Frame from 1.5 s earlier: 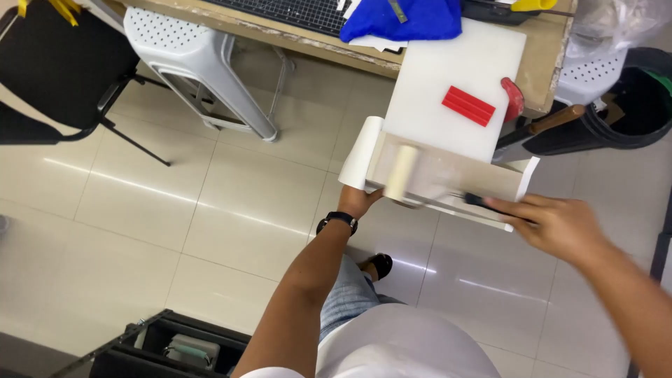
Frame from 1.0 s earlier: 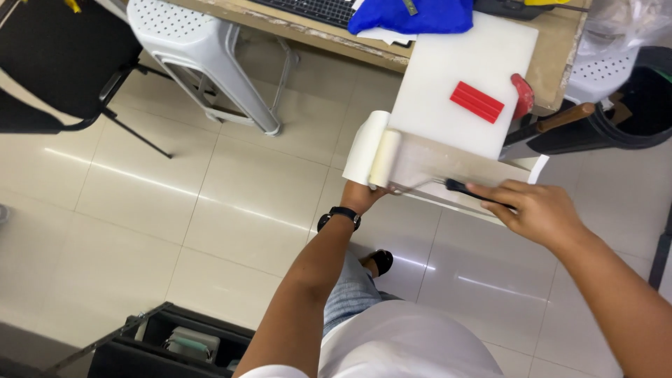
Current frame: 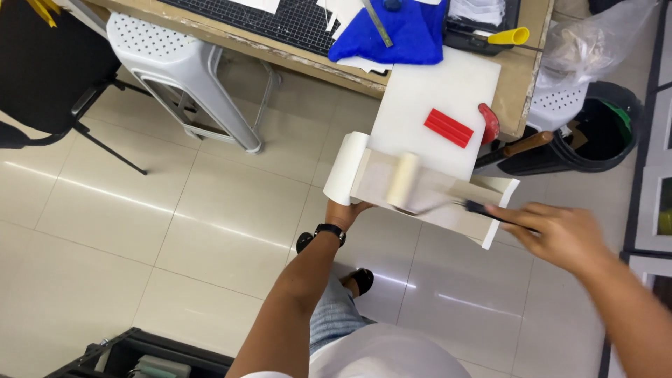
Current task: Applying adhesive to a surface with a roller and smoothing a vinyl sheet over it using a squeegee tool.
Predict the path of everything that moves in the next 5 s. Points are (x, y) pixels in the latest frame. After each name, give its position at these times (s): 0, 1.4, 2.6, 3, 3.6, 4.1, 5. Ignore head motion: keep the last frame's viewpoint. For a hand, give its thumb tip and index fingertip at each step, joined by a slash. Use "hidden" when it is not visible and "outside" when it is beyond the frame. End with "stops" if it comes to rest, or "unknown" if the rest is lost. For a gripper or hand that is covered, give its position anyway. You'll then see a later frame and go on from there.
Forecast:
paint roller with black handle: (433, 203) (477, 224) (535, 253) (484, 216) (504, 218) (508, 234) (523, 235)
beige cardboard box: (433, 193) (427, 190) (426, 188) (425, 188) stops
right hand: (510, 226)/(490, 208) (562, 251)/(540, 230) (624, 295)/(605, 265) (565, 236)/(548, 220) (592, 246)/(570, 225) (592, 267)/(576, 249) (615, 263)/(588, 243)

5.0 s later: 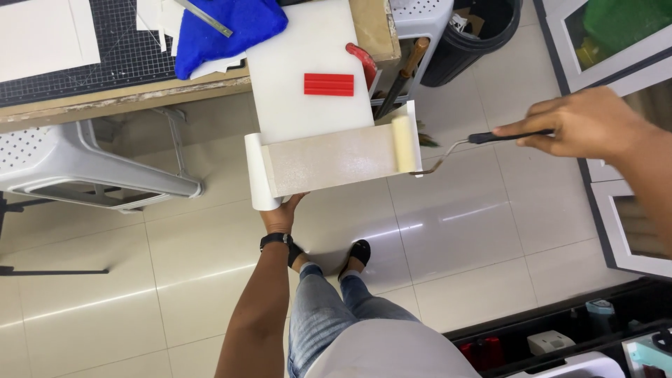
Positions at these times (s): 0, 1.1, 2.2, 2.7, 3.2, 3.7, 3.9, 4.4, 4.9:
paint roller with black handle: (441, 155) (481, 148) (425, 158) (418, 196) (388, 196) (409, 162) (325, 169) (309, 180) (304, 190)
left hand: (307, 189)/(280, 174) (309, 191)/(285, 179) (300, 194)/(278, 176) (303, 190)/(278, 172) (301, 191)/(271, 172) (298, 190)/(268, 171) (295, 192)/(264, 175) (300, 196)/(269, 178) (298, 197)/(273, 180)
right hand: (524, 139)/(494, 133) (557, 192)/(550, 162) (451, 215)/(454, 195) (458, 263)/(462, 234) (433, 258)/(430, 227) (488, 151)/(458, 131) (392, 143)/(367, 140) (376, 163)/(351, 157) (366, 171)/(343, 165)

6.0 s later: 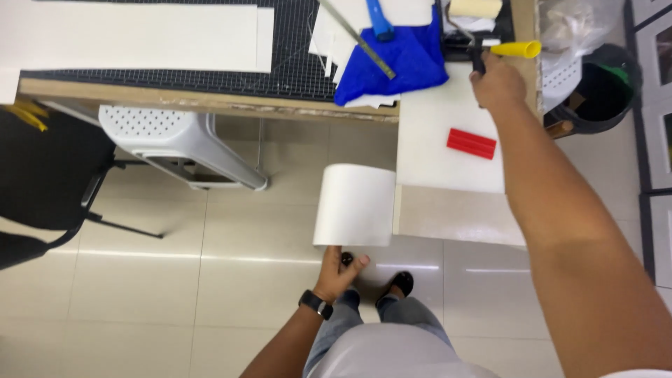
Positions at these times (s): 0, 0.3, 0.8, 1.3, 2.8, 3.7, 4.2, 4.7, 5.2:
paint roller with black handle: (472, 34) (483, 87) stops
white vinyl sheet: (355, 206) (356, 218) (512, 224) (483, 214) (483, 215) (476, 214) (480, 212) (482, 215) (471, 211)
left hand: (365, 255)/(354, 222) (432, 279)/(414, 294) (616, 320)/(617, 232) (416, 251)/(381, 215) (399, 244)/(401, 211) (395, 212)/(393, 207) (423, 219)/(404, 198) (481, 207)/(462, 181) (394, 212)/(390, 209)
right hand: (474, 72)/(484, 54) (487, 156)/(467, 145) (602, 220)/(592, 217) (564, 219)/(560, 215) (549, 214)/(547, 215) (541, 213)/(544, 219) (551, 210)/(548, 217) (482, 159)/(485, 143) (459, 153)/(465, 132)

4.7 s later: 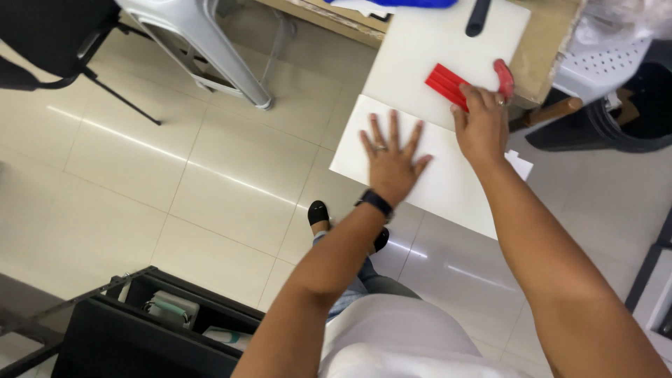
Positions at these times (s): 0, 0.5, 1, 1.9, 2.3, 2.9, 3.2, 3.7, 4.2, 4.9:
red plastic squeegee: (449, 86) (443, 85) (360, 149) (342, 151) (341, 159) (381, 145) (351, 153) (440, 180) (462, 200) (378, 134)
white vinyl sheet: (430, 166) (423, 160) (421, 159) (419, 154) (420, 157) (420, 160) (424, 160) (422, 162) (427, 165) (429, 166)
left hand: (432, 157)/(423, 122) (344, 136)/(342, 133) (358, 112)/(346, 110) (364, 96)/(353, 98) (364, 97)/(353, 101) (355, 124)/(349, 114) (364, 104)/(354, 104) (357, 120)/(351, 113) (363, 117)/(351, 112) (365, 104)/(353, 111)
right hand: (454, 106)/(463, 86) (435, 96)/(452, 73) (362, 156)/(359, 137) (352, 152)/(343, 144) (349, 161)/(343, 153) (370, 138)/(379, 135) (351, 154)/(353, 150) (436, 200)/(446, 192) (449, 219)/(451, 220) (377, 153)/(382, 131)

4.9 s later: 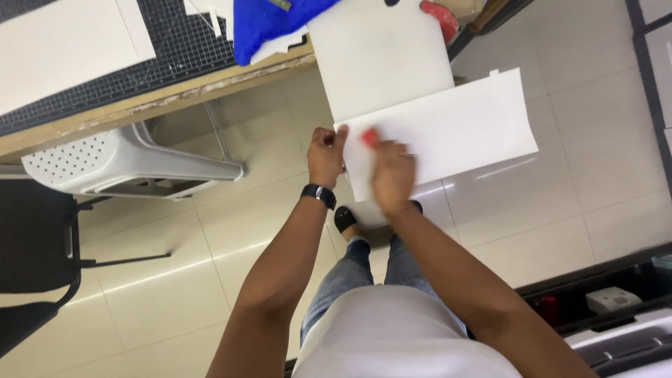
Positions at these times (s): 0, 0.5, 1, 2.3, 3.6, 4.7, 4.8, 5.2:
red plastic squeegee: (370, 138) (356, 182) (358, 160) (402, 111) (339, 135) (363, 172) (365, 172) (371, 171)
left hand: (345, 125)/(337, 136) (318, 141)/(335, 142) (322, 147)/(336, 143) (355, 155)/(339, 145) (333, 163)/(338, 148) (349, 152)/(339, 146) (352, 154)/(336, 148) (355, 149)/(336, 145)
right hand: (382, 154)/(373, 134) (372, 178)/(360, 177) (371, 160)/(359, 155) (411, 114)/(405, 103) (349, 135)/(341, 130) (374, 182)/(363, 161) (379, 185)/(367, 166) (377, 185)/(374, 175)

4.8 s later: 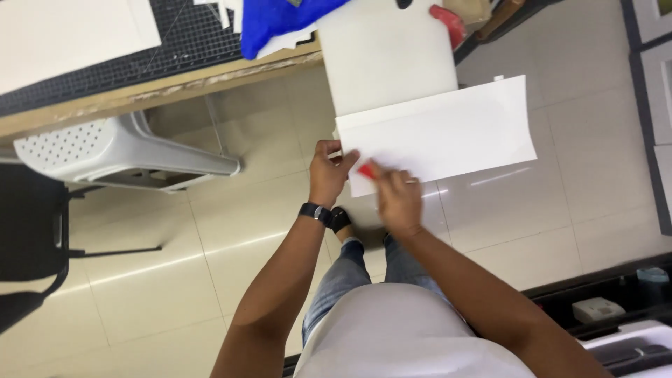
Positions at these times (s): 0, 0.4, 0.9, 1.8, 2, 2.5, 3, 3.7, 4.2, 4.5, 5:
red plastic squeegee: (368, 170) (373, 170) (524, 177) (439, 193) (471, 205) (529, 163) (451, 91) (455, 143) (436, 101) (405, 109) (407, 149)
white vinyl sheet: (437, 134) (438, 131) (442, 132) (385, 140) (395, 140) (381, 143) (396, 147) (395, 145) (392, 144) (394, 143) (393, 138)
left hand: (355, 152)/(340, 145) (359, 147)/(340, 142) (358, 150)/(345, 119) (472, 168)/(478, 139) (475, 170)/(488, 145) (475, 166)/(478, 159) (418, 182)/(417, 140) (414, 180)/(415, 139) (402, 180)/(400, 144) (401, 179)/(399, 144) (395, 178)/(383, 152)
right hand: (381, 184)/(370, 165) (379, 184)/(376, 174) (514, 183)/(545, 169) (438, 202)/(455, 166) (471, 217)/(477, 178) (522, 168)/(532, 151) (460, 98)/(455, 84) (468, 147)/(460, 139) (448, 104)/(440, 94) (417, 113)/(411, 102) (418, 152)/(412, 145)

